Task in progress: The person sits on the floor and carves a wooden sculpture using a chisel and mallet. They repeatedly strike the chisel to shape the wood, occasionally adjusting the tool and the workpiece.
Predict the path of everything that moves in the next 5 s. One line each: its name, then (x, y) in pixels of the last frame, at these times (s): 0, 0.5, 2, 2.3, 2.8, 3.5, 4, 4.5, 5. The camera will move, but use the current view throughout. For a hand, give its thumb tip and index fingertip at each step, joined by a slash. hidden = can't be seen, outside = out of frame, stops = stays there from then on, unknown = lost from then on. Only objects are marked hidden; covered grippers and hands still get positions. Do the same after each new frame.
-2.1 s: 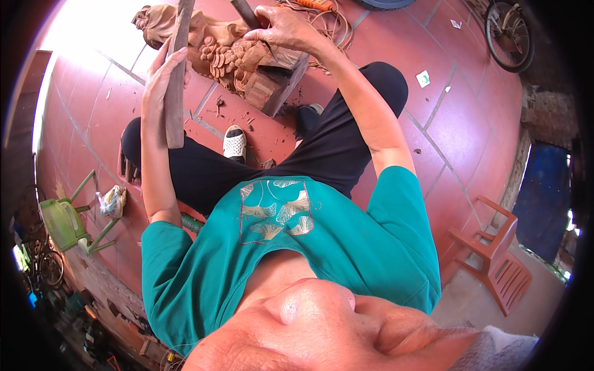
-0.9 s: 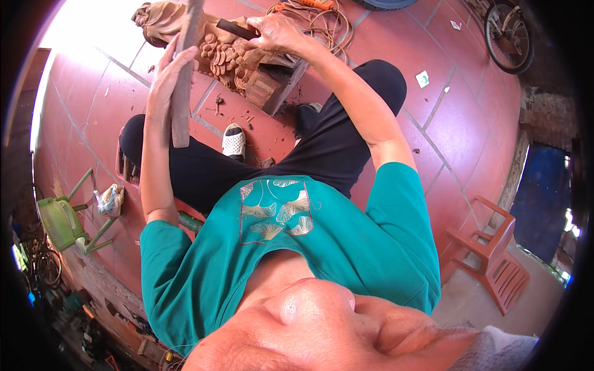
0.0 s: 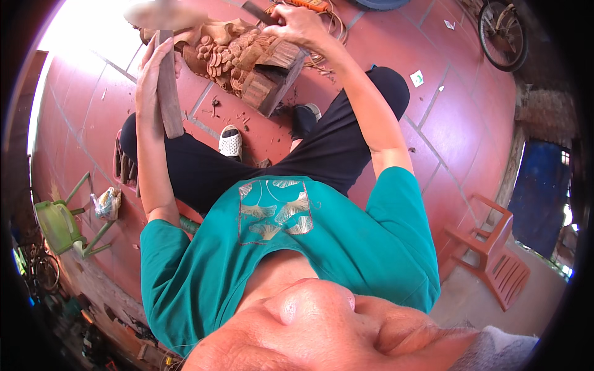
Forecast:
chisel with dark wooden handle: (271, 21) (310, 21) (343, 73) (338, 63) (343, 73) (321, 49) (309, 18) (309, 31) (310, 20)
left hand: (170, 39)/(174, 36) (165, 42)/(183, 40) (169, 36)/(190, 35) (167, 36)/(186, 35) (165, 37)/(184, 35) (171, 34)/(191, 33) (168, 36)/(188, 36) stops
right hand: (264, 33)/(275, 19) (301, 22)/(306, 21) (324, 74)/(328, 72) (321, 62)/(325, 62) (326, 69)/(329, 69) (305, 50)/(312, 40) (298, 29)/(299, 22) (297, 36)/(301, 29) (298, 28)/(301, 21)

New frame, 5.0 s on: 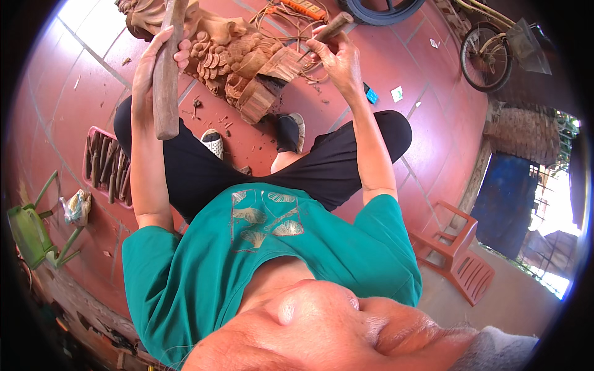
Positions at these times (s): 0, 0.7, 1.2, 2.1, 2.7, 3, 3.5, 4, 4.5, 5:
long wooden mallet stick: (167, 65) (177, 70) (170, 69) (171, 68) (171, 68) (171, 68) (183, 70) (177, 68) (173, 59) (174, 59)
chisel with dark wooden handle: (322, 36) (265, 24) (263, 24) (261, 23) (262, 23) (260, 23) (261, 23) (259, 23) (261, 28) (258, 24)
left hand: (169, 29)/(187, 30) (192, 42)/(191, 46) (183, 41)/(183, 46) (184, 41)/(182, 46) (184, 42)/(183, 46) (184, 40)/(183, 42) (199, 44)/(198, 21) (192, 37)/(184, 17) (189, 35)/(175, 16) (188, 34)/(176, 13)
right hand: (309, 42)/(312, 35) (254, 34)/(264, 15) (251, 34)/(261, 18) (248, 31)/(255, 16) (249, 31)/(255, 16) (249, 31)/(253, 15) (249, 33)/(254, 19) (250, 31)/(252, 20) (253, 34)/(256, 21) (249, 28)/(255, 19)

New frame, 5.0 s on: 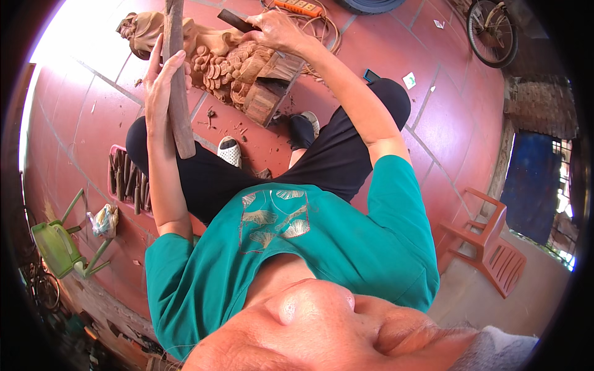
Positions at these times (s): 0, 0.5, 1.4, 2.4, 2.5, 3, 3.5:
long wooden mallet stick: (175, 76) (177, 80) (186, 78) (180, 75) (182, 75) (191, 78) (186, 75)
left hand: (182, 52)/(169, 34) (186, 54)/(172, 37) (194, 57)/(181, 34) (189, 54)/(174, 31) (191, 54)/(174, 32) (203, 63)/(186, 35) (198, 54)/(181, 32)

